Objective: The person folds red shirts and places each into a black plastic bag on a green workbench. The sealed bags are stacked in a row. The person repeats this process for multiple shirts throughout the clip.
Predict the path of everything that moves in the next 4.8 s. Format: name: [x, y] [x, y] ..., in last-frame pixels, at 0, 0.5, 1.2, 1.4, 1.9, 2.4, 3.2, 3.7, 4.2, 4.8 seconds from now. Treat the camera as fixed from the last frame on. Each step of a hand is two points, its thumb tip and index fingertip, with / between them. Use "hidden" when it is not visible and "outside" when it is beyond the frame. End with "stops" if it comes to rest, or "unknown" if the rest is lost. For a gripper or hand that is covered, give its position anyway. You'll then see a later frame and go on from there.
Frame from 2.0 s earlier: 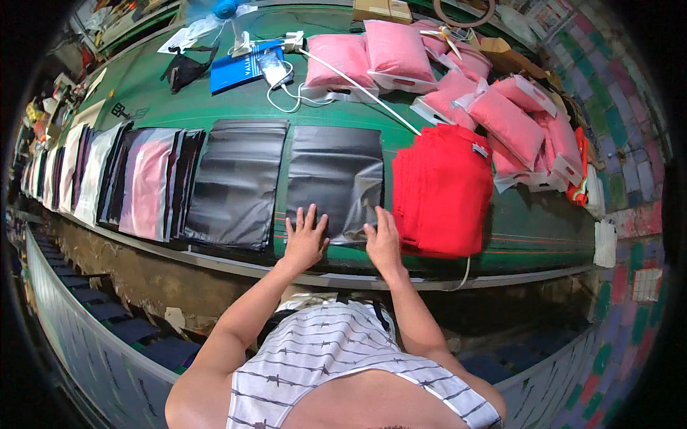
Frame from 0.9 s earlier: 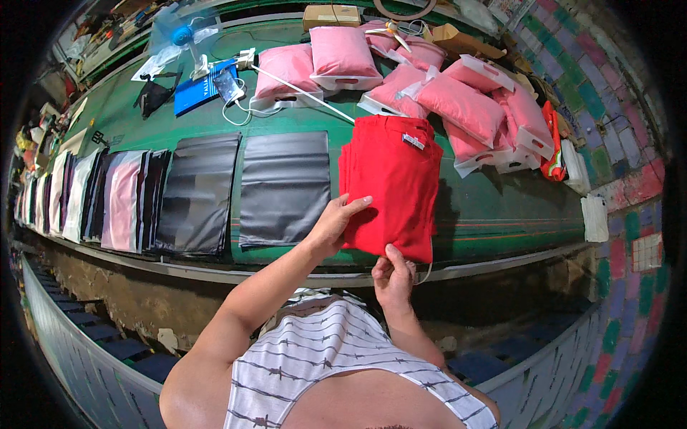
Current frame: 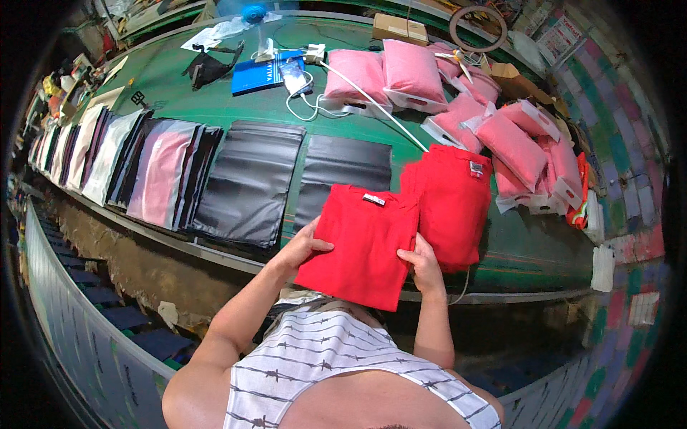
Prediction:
folded red shirt: [360, 246] [355, 168] [346, 181] [346, 178] [366, 180] [365, 180] [349, 252] [363, 249] [363, 245] hidden
black plastic bag with frosted front: [343, 168] [343, 168] [343, 168] [343, 168] [343, 168] [336, 193] [344, 180] [340, 179] [335, 183] [342, 180]
left hand: [334, 247]/[338, 213] [313, 165]/[312, 146] [338, 214]/[336, 207] [343, 212]/[342, 202] [319, 254]/[322, 248] [315, 253]/[322, 251] [324, 227]/[331, 205] [312, 231]/[329, 211] [329, 238]/[362, 205] [328, 239]/[367, 207]
right hand: [400, 248]/[396, 225] [390, 186]/[400, 169] [332, 234]/[351, 222] [338, 236]/[347, 222] [371, 219]/[377, 208] [370, 221]/[374, 209] [400, 290]/[396, 273] [400, 276]/[398, 261] [379, 256]/[377, 238] [367, 225]/[369, 222]

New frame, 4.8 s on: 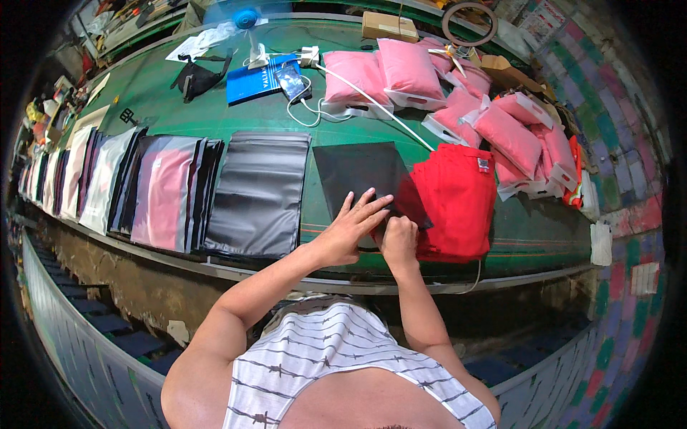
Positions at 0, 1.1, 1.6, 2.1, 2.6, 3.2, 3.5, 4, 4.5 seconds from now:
left hand: [350, 245]/[388, 211] [345, 252]/[373, 228] [325, 223]/[318, 203] [314, 228]/[316, 212] [337, 241]/[345, 224] [379, 253]/[381, 248] [336, 261]/[336, 256] [352, 183]/[349, 163] [353, 173]/[349, 153]
right hand: [385, 226]/[386, 224] [354, 233]/[357, 224] [352, 235]/[356, 219] [354, 259]/[358, 260] [396, 244]/[395, 236] [393, 241]/[393, 235] [397, 245]/[398, 238] [369, 183]/[374, 169] unknown

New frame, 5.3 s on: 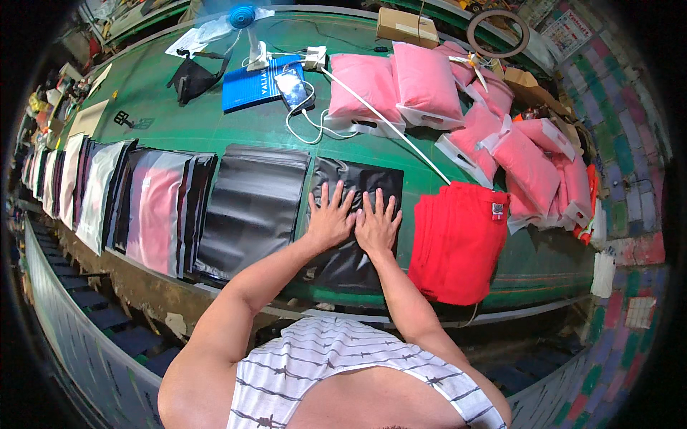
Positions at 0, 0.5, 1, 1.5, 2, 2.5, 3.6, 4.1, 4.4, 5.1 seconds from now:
folded red shirt: hidden hidden hidden hidden hidden hidden [354, 237] [357, 236] [357, 238] [327, 226]
black plastic bag with frosted front: [352, 224] [354, 222] [353, 221] [352, 222] [351, 220] [353, 220] [355, 232] [358, 230] [357, 232] [326, 219]
right hand: [361, 213]/[368, 193] [362, 227]/[368, 207] [363, 237]/[368, 217] [362, 245]/[366, 226] unknown

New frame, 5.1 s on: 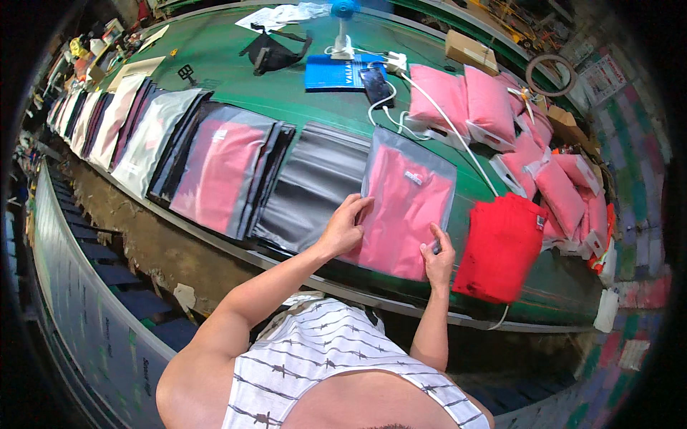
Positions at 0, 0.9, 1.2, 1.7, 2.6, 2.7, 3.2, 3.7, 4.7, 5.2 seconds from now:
folded red shirt: [403, 212] [222, 173] [217, 168] stops
black plastic bag with frosted front: [403, 206] [221, 167] stops
folded red shirt: [505, 248] [505, 248] [505, 248] [505, 248] [505, 248] [505, 248] [505, 248] [509, 248] [496, 281] [442, 273]
black plastic bag with frosted front: [311, 188] [311, 188] [311, 188] [328, 193] [407, 214] [417, 216] [432, 221] [438, 216] stops
left hand: [358, 229]/[370, 200] [196, 189]/[196, 170] [241, 201]/[244, 182] [320, 241]/[326, 225] [351, 260]/[360, 246] [355, 264]/[365, 249] [419, 282]/[428, 270] [475, 283]/[467, 288] [476, 305]/[475, 273] [424, 259]/[424, 248]
right hand: [423, 247]/[431, 225] [248, 210]/[259, 182] [321, 222]/[332, 210] [352, 237]/[369, 236] [435, 250]/[440, 251] [446, 250]/[451, 249] [446, 270]/[453, 261] [509, 292]/[509, 291] [510, 293]/[514, 281] [483, 262]/[496, 240]

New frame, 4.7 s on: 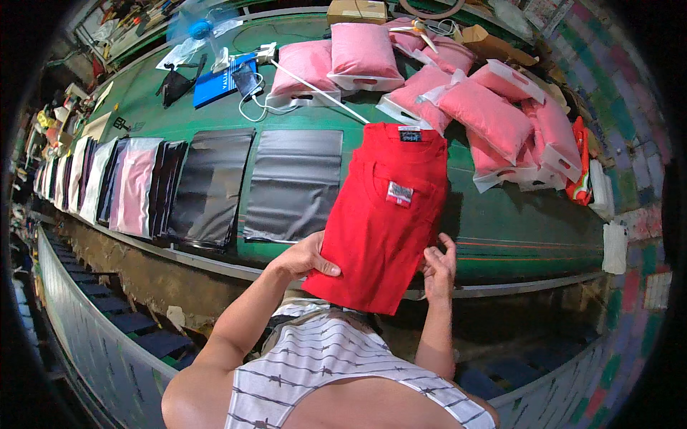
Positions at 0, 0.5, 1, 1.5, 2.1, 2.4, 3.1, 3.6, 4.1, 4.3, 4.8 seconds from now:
folded red shirt: [376, 234] [305, 236] [292, 188] [290, 176] [305, 170] [305, 169] [304, 170] [290, 257] [295, 241] [294, 245] [296, 238]
black plastic bag with frosted front: [293, 186] [293, 186] [293, 186] [293, 186] [293, 186] [277, 185] [272, 185] [277, 169] [272, 169] [267, 179] [254, 182]
left hand: [346, 267]/[354, 230] [275, 223]/[283, 213] [259, 219]/[270, 210] [280, 218]/[292, 210] [282, 250]/[285, 245] [280, 247]/[285, 244] [272, 242]/[275, 238] [269, 229]/[276, 202] [279, 232]/[293, 203] [281, 244]/[303, 211] [273, 245]/[298, 206]
right hand: [427, 249]/[440, 233] [347, 213]/[375, 185] [329, 216]/[326, 202] [282, 230]/[306, 215] [316, 211]/[324, 201] [316, 211]/[324, 201] [317, 211]/[321, 200] [341, 288]/[340, 271] [318, 272]/[319, 260] [310, 260]/[311, 248] [306, 230]/[311, 226]

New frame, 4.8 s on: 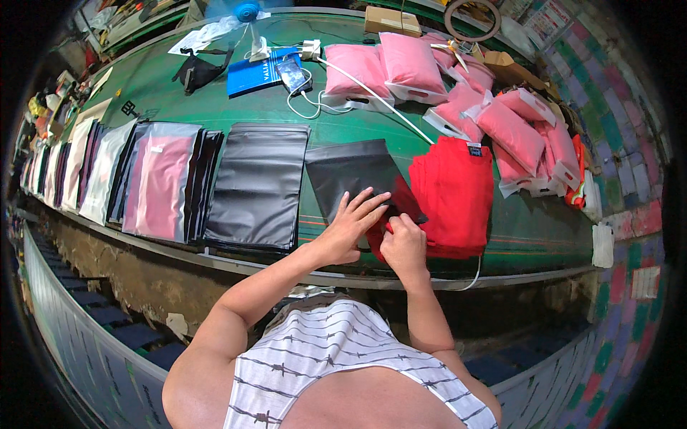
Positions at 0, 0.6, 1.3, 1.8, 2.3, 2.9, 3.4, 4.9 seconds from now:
black plastic bag with frosted front: [357, 182] [359, 200] [360, 200] [356, 198] [357, 188] [358, 188] [358, 187] [354, 183]
left hand: [352, 246]/[387, 208] [334, 245]/[346, 222] [332, 222]/[328, 207] [327, 218]/[321, 201] [353, 239]/[361, 225] [385, 249]/[388, 242] [333, 254]/[332, 250] [353, 165]/[348, 145]
right hand: [387, 230]/[391, 226] [354, 256]/[355, 236] [370, 264]/[372, 265] [392, 216]/[392, 202] [397, 232]/[396, 226] [394, 232]/[394, 228] [397, 238]/[399, 228] [359, 183]/[362, 165]

